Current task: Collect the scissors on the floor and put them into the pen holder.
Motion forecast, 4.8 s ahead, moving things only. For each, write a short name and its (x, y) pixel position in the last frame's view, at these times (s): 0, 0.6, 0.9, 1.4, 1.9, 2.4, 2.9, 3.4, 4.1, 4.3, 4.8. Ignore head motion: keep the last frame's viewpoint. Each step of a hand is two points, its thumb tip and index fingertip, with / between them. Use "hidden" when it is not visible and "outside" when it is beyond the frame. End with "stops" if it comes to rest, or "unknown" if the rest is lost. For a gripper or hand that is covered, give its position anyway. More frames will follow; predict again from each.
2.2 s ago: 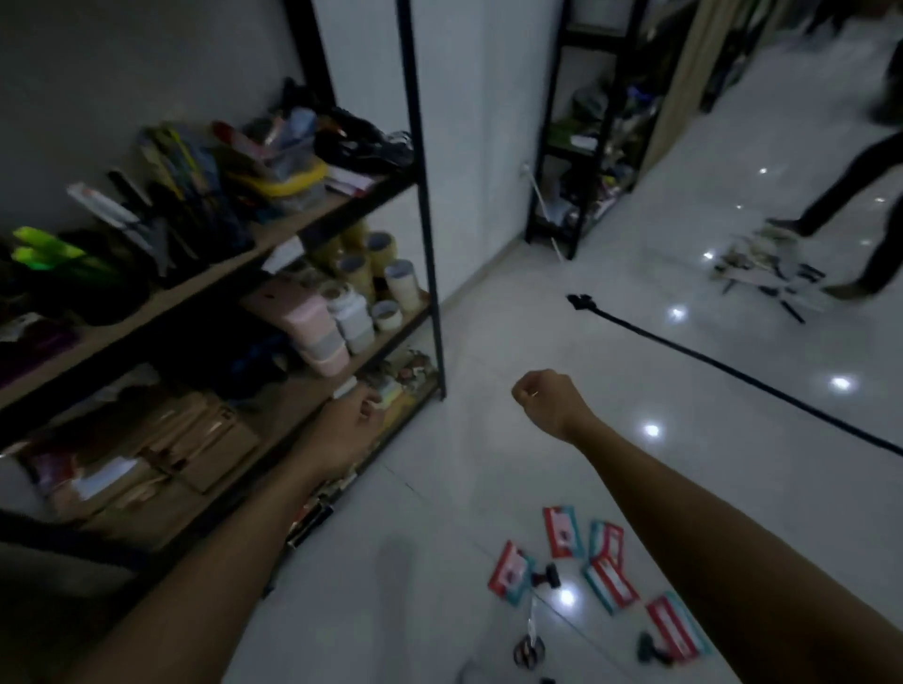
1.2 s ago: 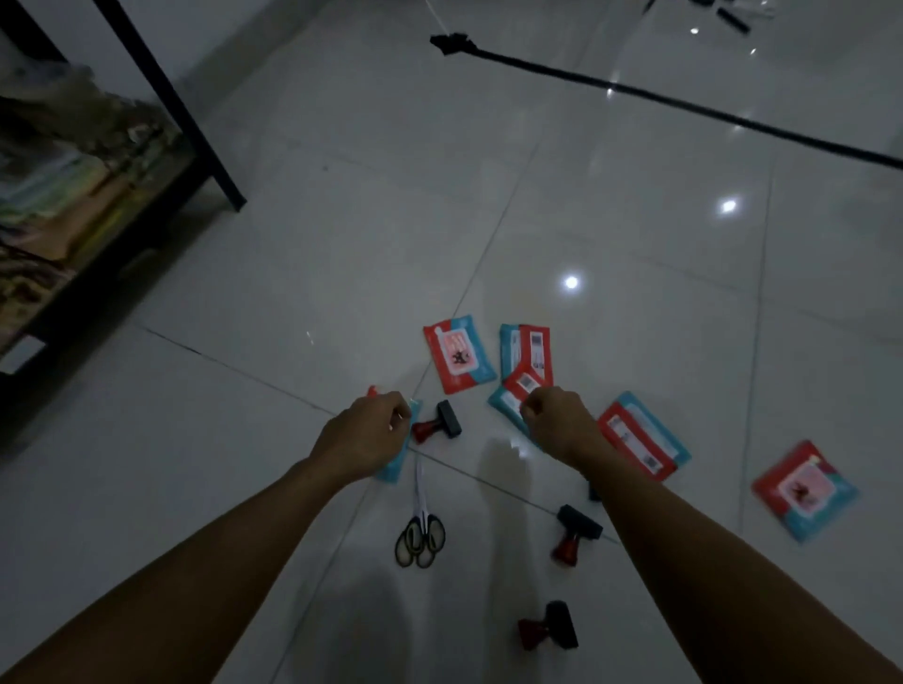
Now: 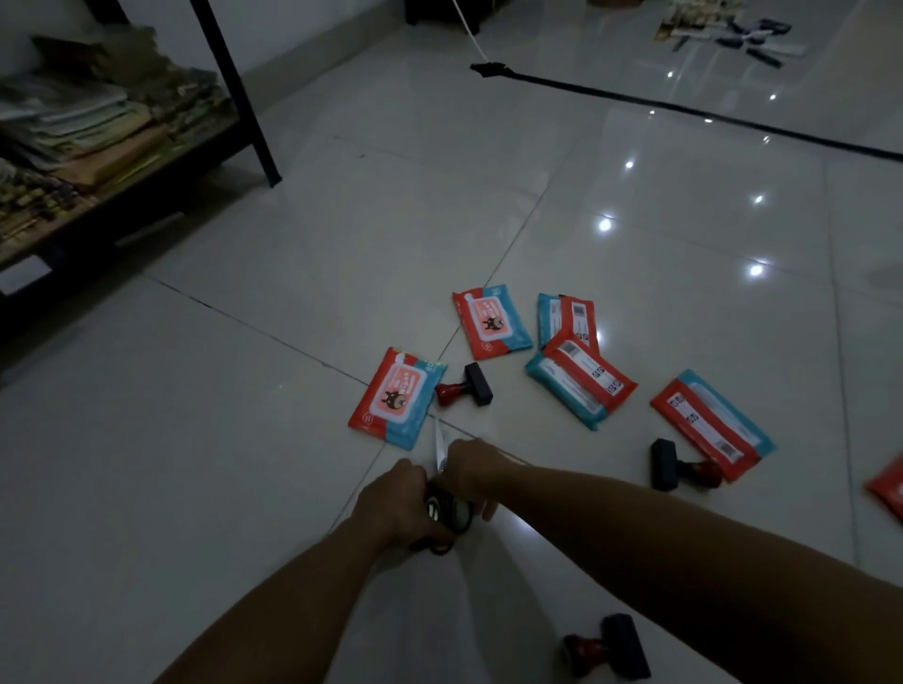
black and orange scissors: (436, 516) (424, 483) (388, 445) (239, 249) hidden hidden hidden hidden hidden hidden hidden
black and green scissors: (443, 479) (454, 419) (451, 371) (428, 185) hidden hidden hidden hidden hidden hidden hidden
left hand: (453, 540)/(429, 491) (427, 500)/(416, 480) (400, 464)/(394, 456) (264, 261)/(267, 247) unknown
right hand: (434, 484)/(459, 475) (447, 421)/(456, 425) (444, 359)/(452, 373) (421, 167)/(418, 191) unknown

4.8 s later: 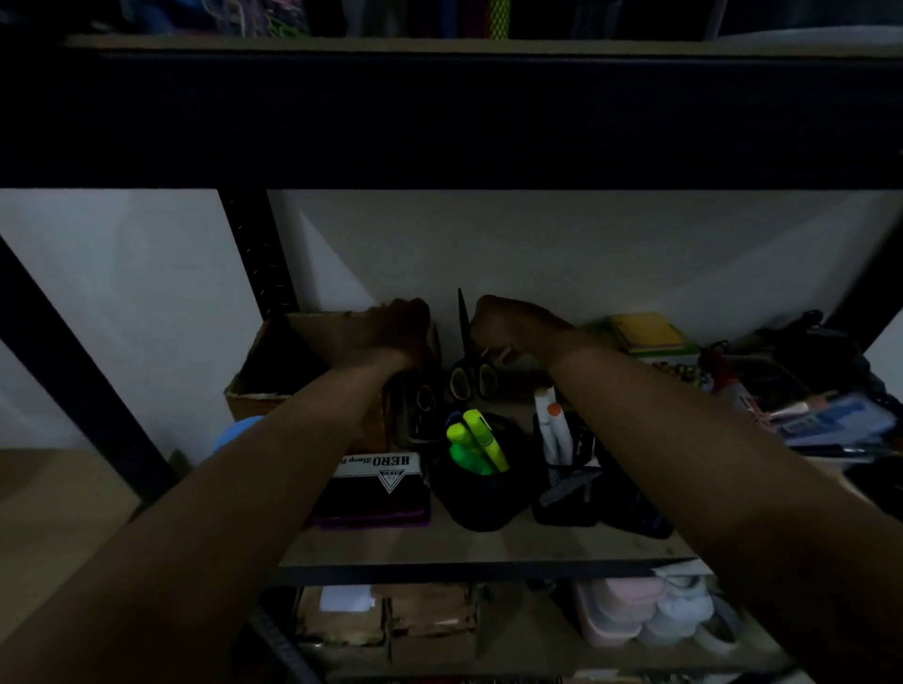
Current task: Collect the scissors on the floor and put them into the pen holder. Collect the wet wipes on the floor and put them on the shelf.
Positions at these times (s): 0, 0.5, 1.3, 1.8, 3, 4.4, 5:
black and green scissors: (470, 360) (450, 381) hidden hidden hidden hidden hidden
left hand: (431, 357)/(416, 321) (416, 348)/(418, 342) (429, 451)/(438, 439) outside outside outside outside
right hand: (476, 341)/(481, 339) (465, 354)/(472, 342) (533, 417)/(522, 419) outside outside outside outside

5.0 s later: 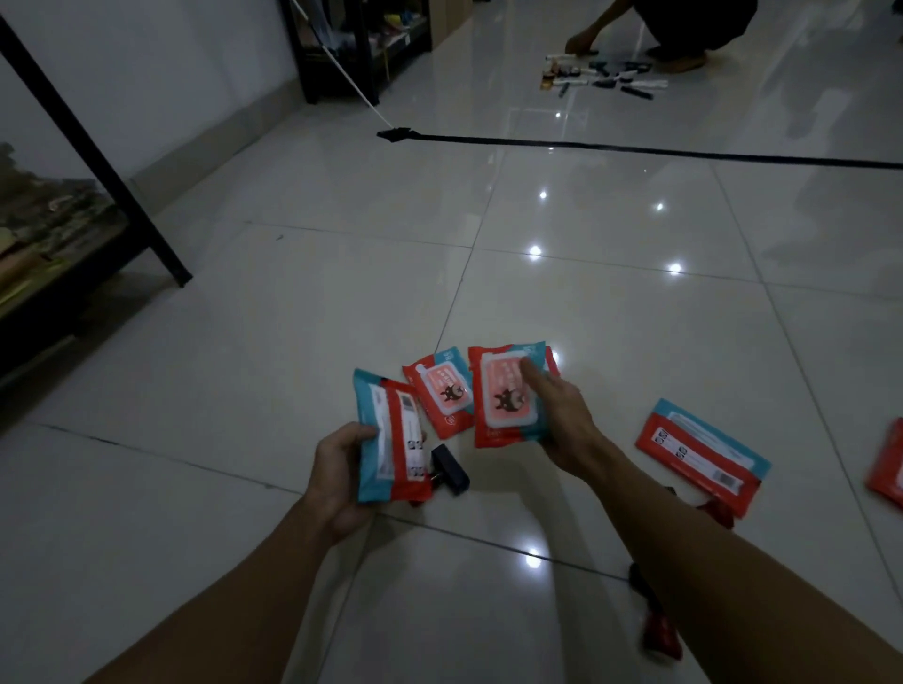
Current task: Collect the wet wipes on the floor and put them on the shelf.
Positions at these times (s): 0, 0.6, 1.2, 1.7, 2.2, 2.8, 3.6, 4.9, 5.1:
red and teal wet wipes pack: (392, 437) (360, 423) (364, 430) (355, 434) (369, 441) (363, 441) hidden (379, 421) (367, 420)
red and teal wet wipes pack: (509, 394) (409, 403) (443, 384) (410, 409) (381, 426) (372, 426) hidden (395, 410) (385, 406)
red and teal wet wipes pack: (443, 391) (443, 391) (443, 391) (443, 391) (444, 390) (465, 350) (424, 421) (409, 407) (407, 388)
red and teal wet wipes pack: (552, 367) (552, 367) (552, 367) (552, 367) (552, 367) (552, 367) (526, 374) (451, 378) (462, 361)
left hand: (390, 437)/(406, 423) (339, 401)/(392, 396) (363, 407)/(367, 404) (360, 392)/(384, 401) (380, 428)/(372, 415) (370, 432)/(367, 418) (432, 424)/(425, 412) (421, 389)/(411, 391) (388, 370)/(412, 382)
right hand: (519, 368)/(508, 373) (415, 390)/(411, 389) (446, 375)/(435, 377) (422, 383)/(414, 392) (457, 408)/(475, 388) (474, 369)/(469, 365) (514, 384)/(529, 378) (451, 374)/(450, 383) (463, 358)/(460, 364)

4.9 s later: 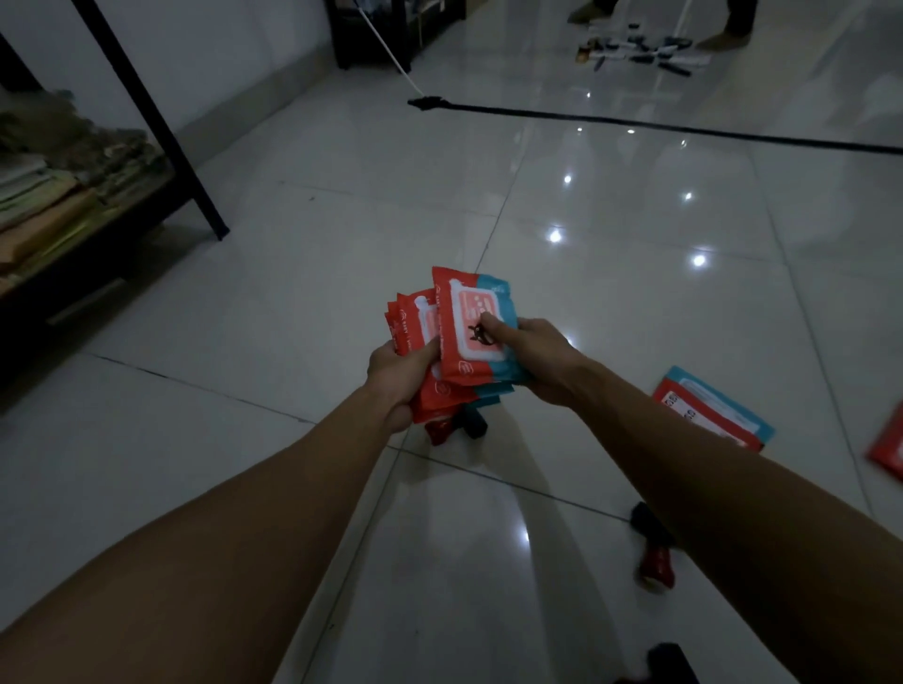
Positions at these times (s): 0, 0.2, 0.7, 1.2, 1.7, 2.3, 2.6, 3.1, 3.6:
red and teal wet wipes pack: (411, 358) (401, 354) (384, 335) (252, 311) hidden hidden hidden hidden hidden
red and teal wet wipes pack: (422, 355) (413, 351) (400, 328) (263, 301) hidden hidden hidden hidden hidden
red and teal wet wipes pack: (437, 348) (438, 329) (426, 305) (300, 275) hidden hidden hidden hidden hidden
red and teal wet wipes pack: (477, 327) (487, 311) (467, 301) (328, 267) hidden hidden hidden hidden hidden
left hand: (450, 330)/(439, 335) (422, 309)/(442, 325) (410, 310)/(413, 304) (266, 276)/(287, 273) unknown
right hand: (479, 318)/(477, 330) (492, 303)/(487, 311) (472, 290)/(477, 291) (345, 257)/(347, 262) unknown

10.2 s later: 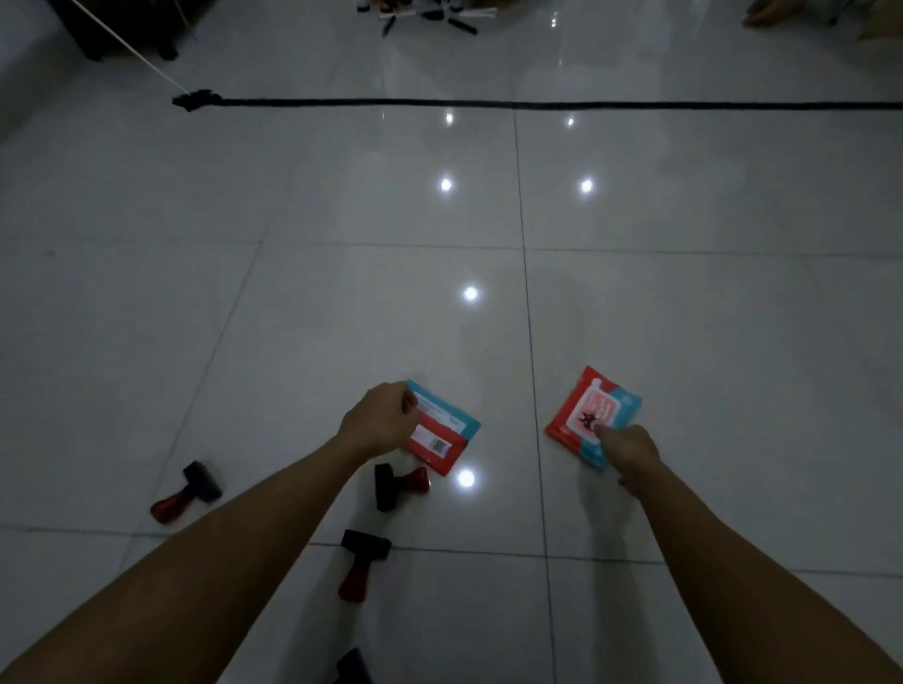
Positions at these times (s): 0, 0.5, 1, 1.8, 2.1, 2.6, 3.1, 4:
red and teal wet wipes pack: (439, 427) (433, 426) (435, 421) (308, 331) outside hidden hidden hidden
red and teal wet wipes pack: (593, 416) (590, 411) (589, 418) (412, 293) outside hidden hidden hidden
left hand: (419, 408)/(414, 407) (433, 433)/(391, 404) (420, 413)/(411, 404) (256, 343)/(268, 335) outside unknown
right hand: (591, 422)/(613, 442) (573, 429)/(620, 443) (572, 432)/(595, 432) (417, 323)/(422, 320) outside/(175, 45) unknown

